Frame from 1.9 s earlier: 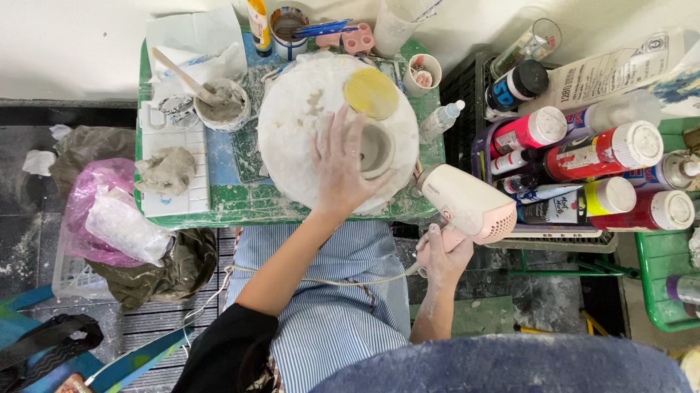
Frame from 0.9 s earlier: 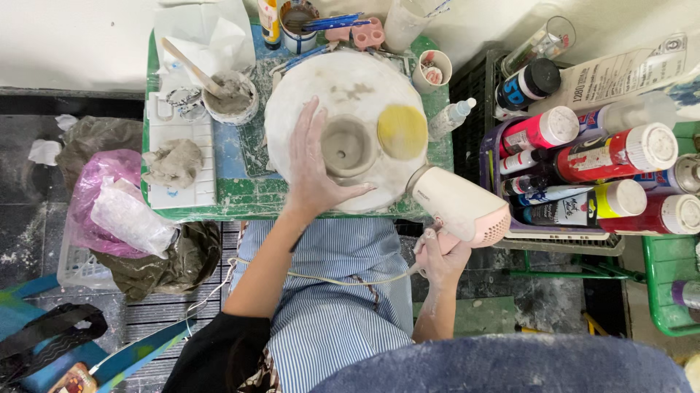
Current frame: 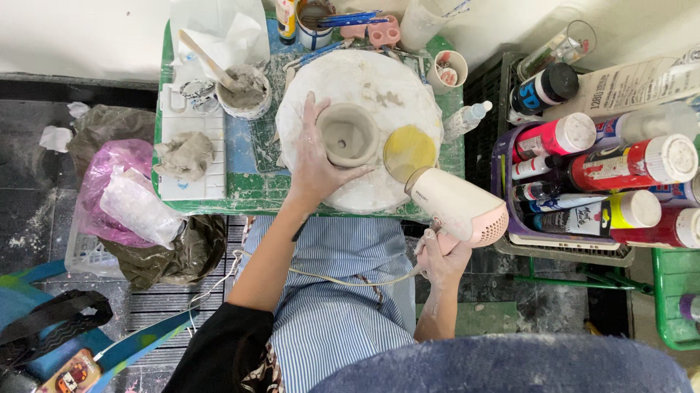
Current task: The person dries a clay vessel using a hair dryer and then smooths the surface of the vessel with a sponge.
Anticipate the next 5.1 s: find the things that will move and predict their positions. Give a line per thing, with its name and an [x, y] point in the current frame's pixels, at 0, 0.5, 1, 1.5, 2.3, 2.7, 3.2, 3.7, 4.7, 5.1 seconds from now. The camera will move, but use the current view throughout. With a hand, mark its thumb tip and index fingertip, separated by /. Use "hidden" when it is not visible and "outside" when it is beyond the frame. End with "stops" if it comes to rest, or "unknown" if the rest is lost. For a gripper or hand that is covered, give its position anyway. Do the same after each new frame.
white and pink hair dryer: [457, 209] [455, 206] [448, 208] [426, 207] [447, 212] [454, 193] [433, 158] [449, 182] [450, 203] [451, 201]
small grey clay vessel: [347, 135] [345, 137] [341, 136] [344, 142] [338, 120] [337, 103] [339, 108] [350, 140] [375, 151] [378, 149]
left hand: [372, 170]/[308, 95] [366, 175]/[320, 105] [347, 198]/[299, 122] [355, 192]/[302, 112] [367, 141]/[325, 87] [365, 136]/[311, 66] [369, 148]/[304, 86] [363, 169]/[318, 102] [337, 123]/[378, 102] [353, 127]/[383, 105]
right hand: [428, 230]/[441, 216] [425, 230]/[434, 215] [416, 227]/[426, 216] [402, 229]/[408, 217] [419, 232]/[431, 216] [417, 216]/[422, 204] [402, 186]/[407, 176] [419, 209]/[419, 202] [423, 229]/[433, 212] [426, 227]/[432, 214]

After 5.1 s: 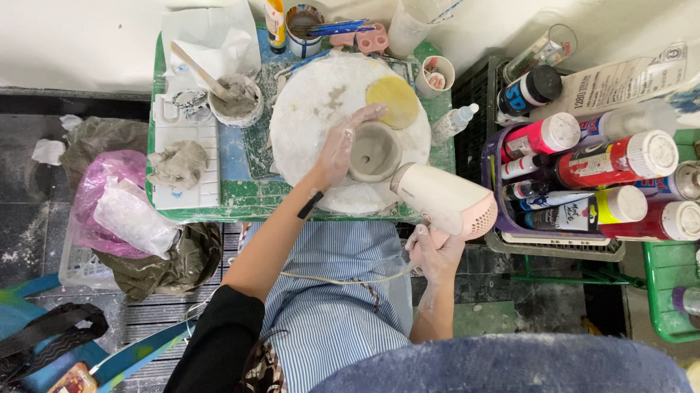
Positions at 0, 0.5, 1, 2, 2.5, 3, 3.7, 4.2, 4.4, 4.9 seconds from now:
white and pink hair dryer: [446, 201] [452, 200] [475, 204] [466, 204] [451, 200] [452, 197] [435, 155] [410, 151] [432, 143] [420, 148]
small grey clay vessel: [373, 152] [373, 149] [388, 146] [352, 143] [360, 150] [369, 150] stops
left hand: [348, 130]/[377, 108] [344, 137]/[370, 107] [413, 160]/[399, 152] [377, 179]/[344, 108] [375, 190]/[327, 123] [380, 183]/[338, 116] stops
right hand: [422, 228]/[428, 215] [427, 225]/[433, 212] [446, 225]/[448, 218] [434, 228]/[436, 219] [425, 226]/[430, 211] [426, 224]/[434, 205] [420, 195]/[428, 179] [402, 196]/[408, 177] [418, 187]/[427, 171] [411, 194]/[421, 177]

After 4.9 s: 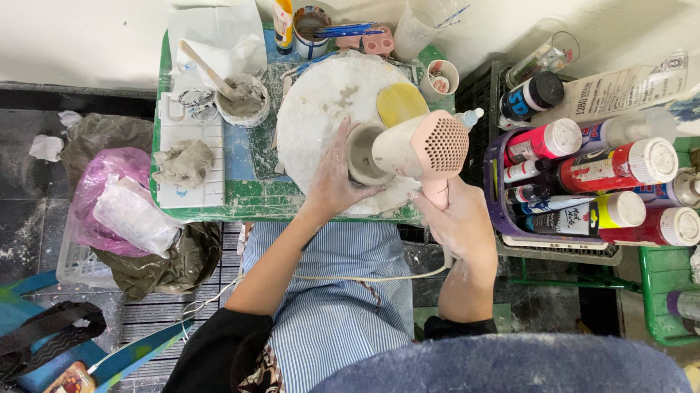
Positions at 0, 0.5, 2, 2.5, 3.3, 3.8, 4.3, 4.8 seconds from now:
white and pink hair dryer: [424, 151] [449, 184] [448, 235] [458, 234] stops
small grey clay vessel: [369, 154] [370, 154] [373, 153] [373, 155] [371, 148] [355, 142] [347, 134] [344, 132]
left hand: [384, 191]/[342, 117] [382, 186]/[337, 120] [377, 187]/[321, 127] [370, 192]/[331, 126] [381, 186]/[323, 136] [368, 177]/[300, 119] [356, 167]/[289, 116] [341, 177]/[292, 106]
right hand: [415, 196]/[425, 179] [432, 217]/[438, 198] [421, 247]/[421, 237] [428, 247]/[429, 239] stops

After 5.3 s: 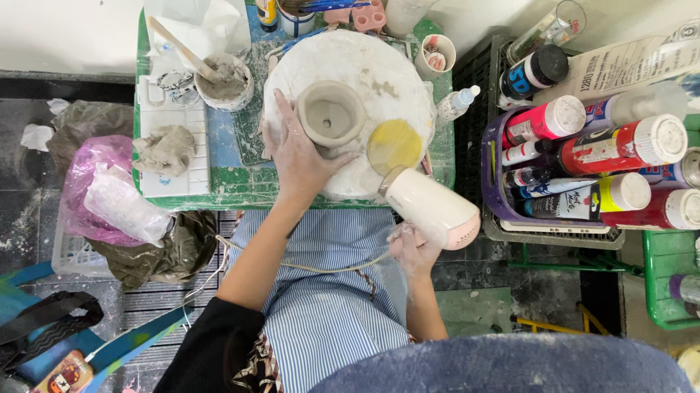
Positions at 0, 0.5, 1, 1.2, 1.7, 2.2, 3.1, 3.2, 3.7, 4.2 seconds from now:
white and pink hair dryer: [431, 211] [434, 214] [435, 214] [436, 195] [450, 193] [453, 192] [466, 194] [466, 195] [487, 165] [424, 103]
small grey clay vessel: [330, 114] [330, 111] [330, 112] [332, 115] [347, 132] [360, 138] [379, 127] [378, 126] [377, 126] [373, 128]
left hand: [357, 156]/[277, 97] [354, 144]/[282, 78] [361, 145]/[277, 76] [362, 148]/[292, 76] [312, 132]/[302, 90] [327, 143]/[326, 100] [395, 167]/[355, 77] [395, 170]/[352, 77] [389, 173]/[354, 71] [341, 122]/[356, 87]
right hand: [406, 226]/[404, 221] [407, 229]/[408, 219] [409, 227]/[407, 223] [410, 212]/[412, 205] [421, 210]/[422, 203] [425, 211]/[427, 201] [438, 212]/[439, 206] [437, 214]/[439, 205] [461, 188]/[460, 185] [405, 147]/[421, 124]

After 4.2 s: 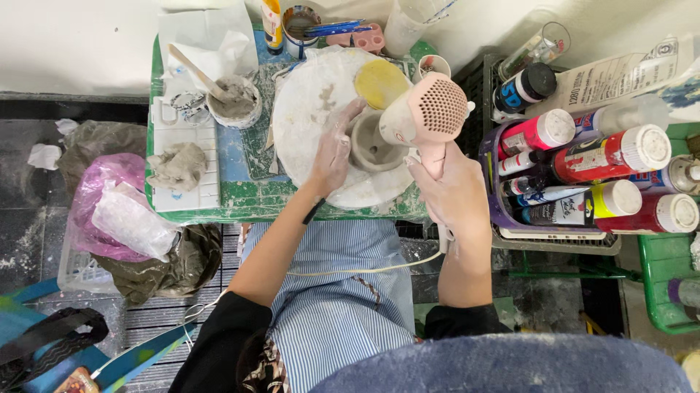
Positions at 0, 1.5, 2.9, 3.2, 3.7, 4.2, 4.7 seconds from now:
white and pink hair dryer: [427, 118] [435, 109] [469, 178] [465, 193] [472, 201] [481, 202] [479, 204]
left hand: [347, 137]/[359, 103] [349, 131]/[366, 107] [327, 133]/[342, 90] [317, 123]/[326, 96] [389, 176]/[356, 95] [387, 177]/[361, 102] [392, 178]/[396, 118]
right hand: [409, 160]/[424, 137] [422, 159]/[427, 141] [443, 204]/[440, 200] [439, 215]/[443, 205] [443, 221]/[451, 209] [450, 217]/[453, 210] [449, 220]/[451, 210]

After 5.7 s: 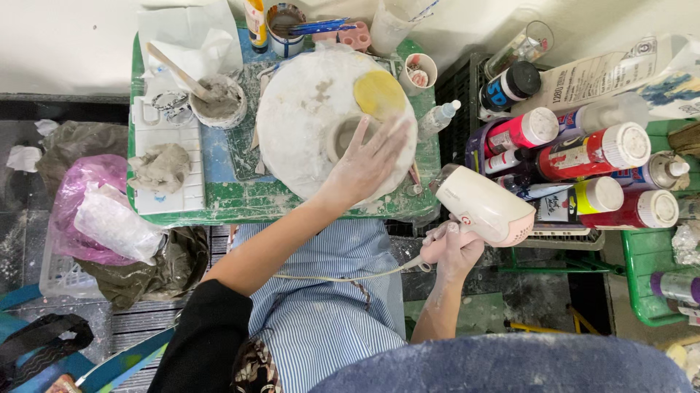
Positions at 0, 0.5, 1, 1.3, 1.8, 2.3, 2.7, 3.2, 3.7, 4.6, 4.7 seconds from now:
white and pink hair dryer: [483, 207] [452, 194] [467, 200] [468, 201] [451, 191] [445, 177] [460, 184] [459, 183] [395, 130] [424, 153] [419, 154]
left hand: [389, 166]/[405, 132] [337, 172]/[311, 113] [395, 185]/[386, 129] [397, 181]/[387, 143] [332, 152]/[329, 131] [323, 142]/[323, 132] [314, 139]/[315, 132] [215, 106]/[212, 100] [224, 97]/[208, 100] [227, 103]/[224, 99] [225, 103]/[227, 97]
right hand: [450, 224]/[452, 214] [428, 215]/[428, 208] [441, 218]/[441, 212] [443, 218]/[440, 213] [427, 214]/[425, 209] [422, 202]/[421, 193] [433, 205]/[439, 194] [431, 205]/[434, 195] [379, 168]/[387, 164] [407, 186]/[413, 175] [404, 187]/[407, 179]

